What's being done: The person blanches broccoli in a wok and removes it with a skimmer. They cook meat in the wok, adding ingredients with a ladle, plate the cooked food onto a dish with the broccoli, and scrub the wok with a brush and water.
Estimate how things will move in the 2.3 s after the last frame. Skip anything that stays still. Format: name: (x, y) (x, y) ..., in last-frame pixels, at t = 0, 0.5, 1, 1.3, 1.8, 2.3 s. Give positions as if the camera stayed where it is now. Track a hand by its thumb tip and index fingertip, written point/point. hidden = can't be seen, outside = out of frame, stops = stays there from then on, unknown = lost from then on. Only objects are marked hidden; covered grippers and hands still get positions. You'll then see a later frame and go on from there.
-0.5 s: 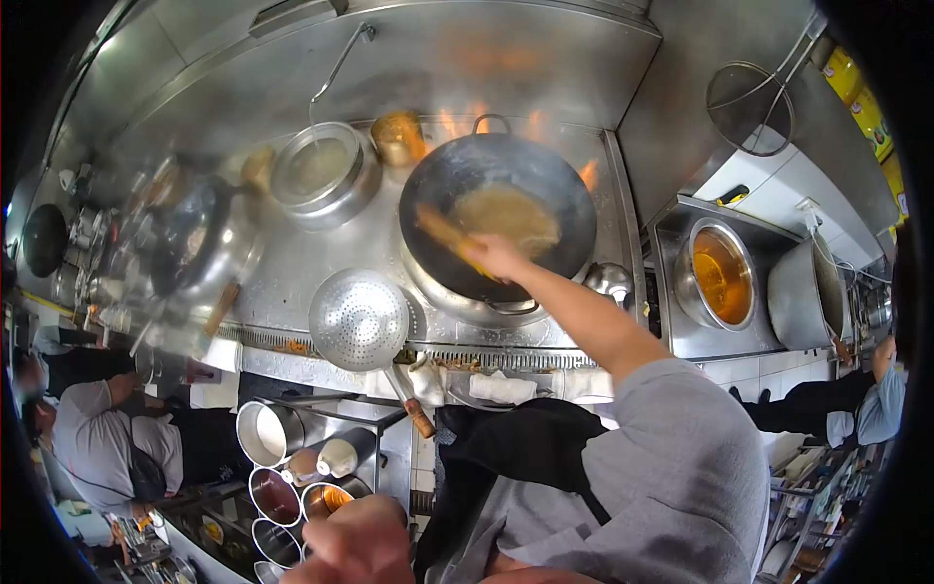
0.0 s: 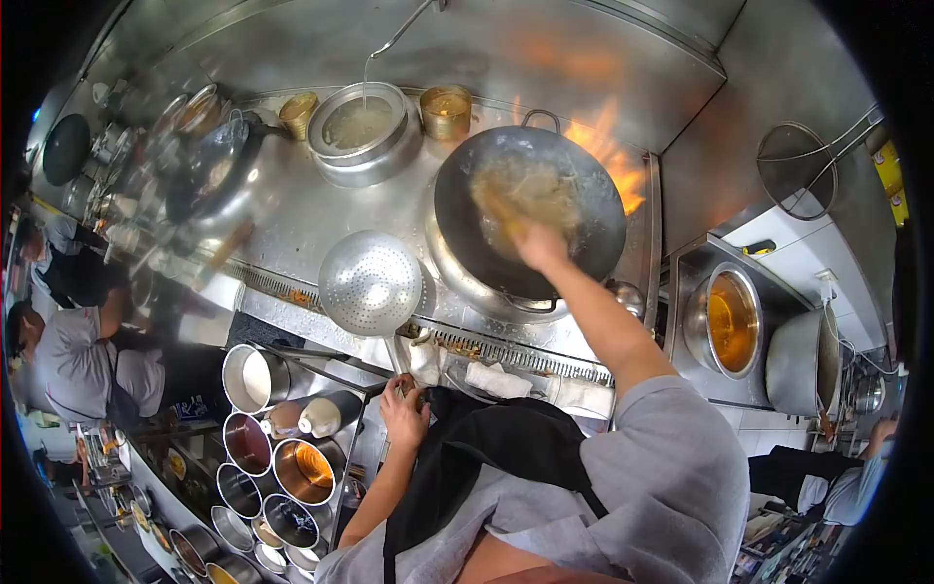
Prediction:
bamboo wok brush: (504, 213) (506, 264) (496, 240) (586, 233) (560, 280) (520, 253)
folded white cloth: (423, 359) (420, 353) (407, 364) (496, 333) (432, 255) (429, 243)
left hand: (425, 406)/(420, 392) (431, 370)/(412, 345) (409, 350)/(406, 340) (484, 315)/(496, 321) (450, 255)/(439, 249) (448, 247)/(420, 241)
right hand: (521, 230)/(524, 216) (533, 269)/(529, 255) (519, 246)/(518, 235) (589, 230)/(585, 225) (580, 281)/(575, 263) (537, 262)/(538, 249)

